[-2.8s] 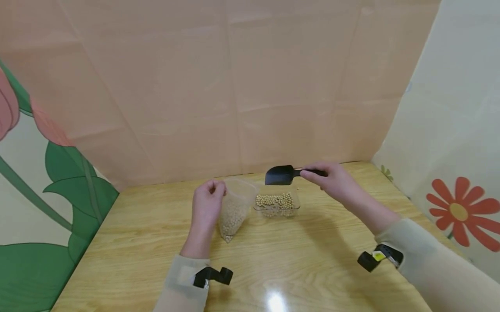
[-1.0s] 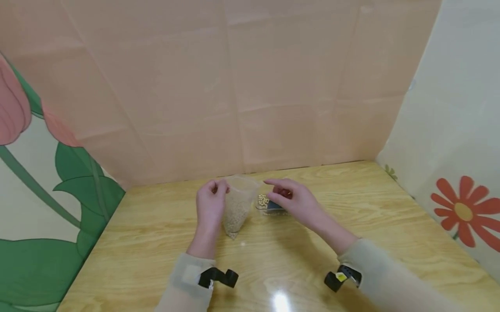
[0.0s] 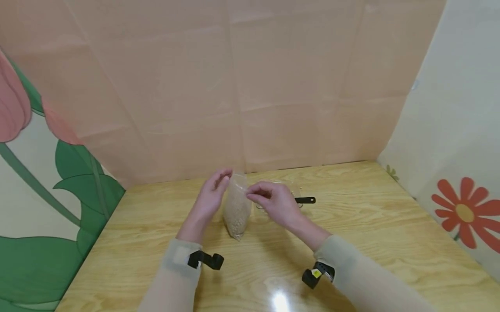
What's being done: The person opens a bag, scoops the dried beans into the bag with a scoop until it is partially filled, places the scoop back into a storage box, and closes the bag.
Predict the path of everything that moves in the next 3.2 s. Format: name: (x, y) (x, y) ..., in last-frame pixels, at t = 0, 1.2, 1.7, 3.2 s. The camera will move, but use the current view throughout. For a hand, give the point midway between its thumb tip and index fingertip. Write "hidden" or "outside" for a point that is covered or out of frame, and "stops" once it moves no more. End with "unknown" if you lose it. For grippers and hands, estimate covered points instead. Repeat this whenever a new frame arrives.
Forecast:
clear zip bag of beans: (237, 206) (245, 210) stops
left hand: (238, 173) (251, 188) (260, 194) (240, 194)
right hand: (257, 195) (267, 186) (261, 188) (256, 185)

